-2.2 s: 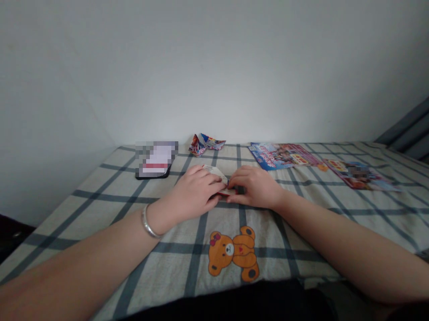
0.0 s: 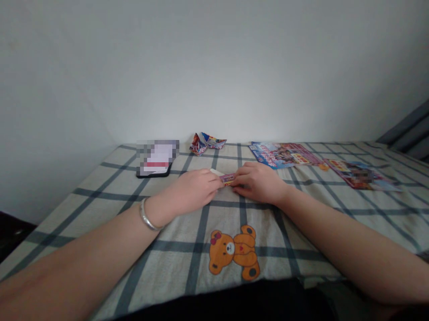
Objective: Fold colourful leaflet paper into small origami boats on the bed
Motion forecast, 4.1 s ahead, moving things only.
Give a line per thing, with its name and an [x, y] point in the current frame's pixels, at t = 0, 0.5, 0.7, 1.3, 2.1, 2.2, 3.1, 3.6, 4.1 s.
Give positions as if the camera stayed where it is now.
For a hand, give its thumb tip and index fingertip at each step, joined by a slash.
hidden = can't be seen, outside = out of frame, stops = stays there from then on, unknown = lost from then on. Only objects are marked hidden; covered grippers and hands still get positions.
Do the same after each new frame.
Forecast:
partly folded colourful leaflet paper: [225, 179] [225, 180] [225, 179] [224, 179] [225, 179] [225, 179] [224, 175] [221, 169] [222, 183]
left hand: [218, 191]/[223, 189] [216, 186]/[220, 189] [213, 182]/[219, 178] [211, 181]/[220, 170] [213, 180]/[227, 175] [212, 180]/[227, 172] [213, 180]/[222, 157] [213, 175]/[217, 170] [219, 183]/[231, 177]
right hand: [235, 188]/[232, 188] [238, 181]/[243, 184] [237, 182]/[243, 183] [236, 182]/[238, 174] [239, 177]/[234, 178] [239, 178]/[235, 179] [242, 177]/[238, 175] [238, 178]/[235, 178] [230, 191]/[223, 179]

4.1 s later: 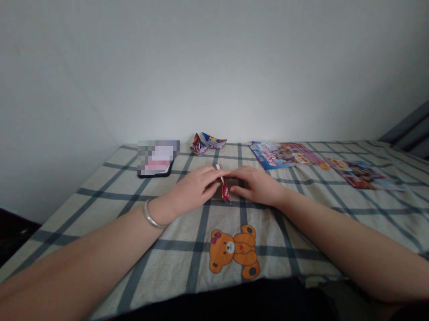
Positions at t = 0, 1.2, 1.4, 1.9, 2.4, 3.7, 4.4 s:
left hand: [219, 183]/[231, 176] [213, 180]/[224, 174] [213, 181]/[222, 181] [212, 186]/[220, 188] [210, 189]/[221, 194] [217, 183]/[229, 165] [213, 191]/[220, 185]
right hand: [230, 190]/[223, 178] [233, 188]/[229, 190] [233, 188]/[231, 190] [232, 189]/[233, 189] [233, 187]/[233, 188] [232, 185]/[232, 186] [238, 184]/[236, 185]

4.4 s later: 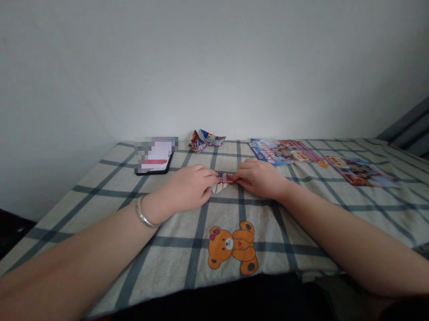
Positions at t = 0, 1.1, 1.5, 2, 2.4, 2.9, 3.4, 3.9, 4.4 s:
left hand: [212, 188]/[219, 183] [220, 198]/[229, 188] [223, 202]/[231, 187] [226, 202]/[232, 185] [226, 201]/[232, 186] [213, 193]/[228, 190] [220, 194]/[228, 187] [219, 184]/[220, 180] [215, 191]/[225, 187]
right hand: [237, 181]/[234, 183] [234, 183]/[235, 182] [233, 180]/[232, 175] [233, 182]/[226, 167] [235, 181]/[226, 164] [242, 179]/[228, 165] [245, 178]/[229, 166] [231, 190]/[222, 180] [232, 187]/[224, 171]

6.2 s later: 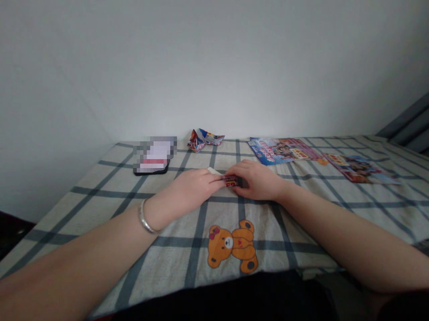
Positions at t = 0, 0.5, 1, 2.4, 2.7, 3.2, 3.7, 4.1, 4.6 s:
left hand: [215, 188]/[225, 184] [211, 187]/[219, 184] [211, 183]/[212, 181] [216, 189]/[220, 186] [217, 189]/[221, 186] [216, 192]/[222, 191] [216, 194]/[224, 197] stops
right hand: [234, 188]/[226, 180] [232, 190]/[224, 180] [231, 187]/[223, 180] [234, 182]/[230, 185] [234, 182]/[230, 185] [234, 183]/[229, 191] [229, 186]/[225, 191] [230, 188]/[227, 190] [231, 195]/[230, 192]

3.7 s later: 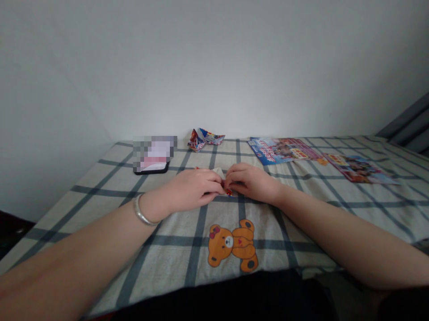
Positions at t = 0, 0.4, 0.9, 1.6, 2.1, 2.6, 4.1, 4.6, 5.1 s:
left hand: [216, 193]/[224, 196] [215, 191]/[226, 195] [216, 193]/[225, 195] [217, 199]/[225, 205] [222, 193]/[220, 192] [209, 184]/[214, 185] [220, 184]/[212, 186] [219, 183]/[215, 183] [219, 182]/[214, 183]
right hand: [229, 185]/[225, 190] [230, 188]/[227, 190] [231, 194]/[230, 192] [232, 189]/[231, 190] [226, 190]/[226, 191] [234, 182]/[231, 182] [228, 182]/[227, 185] stops

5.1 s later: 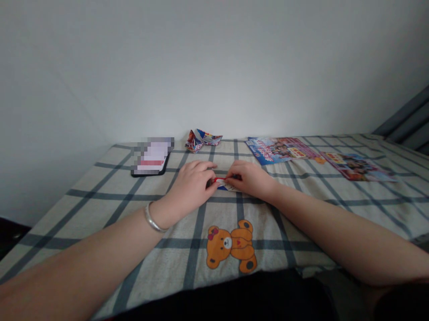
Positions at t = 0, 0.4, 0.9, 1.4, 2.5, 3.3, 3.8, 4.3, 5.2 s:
left hand: [217, 183]/[213, 184] [216, 182]/[216, 178] [221, 186]/[223, 186] [221, 189]/[222, 189] [217, 188]/[212, 192] [217, 188]/[214, 191] [217, 188]/[213, 191] [217, 187]/[219, 182] [218, 187]/[222, 184]
right hand: [226, 180]/[226, 183] [226, 179]/[226, 181] [227, 179]/[226, 179] [229, 180]/[230, 180] [231, 181]/[233, 180] [231, 181]/[232, 180] [235, 180]/[233, 180] [231, 182]/[230, 182] [237, 182]/[236, 183]

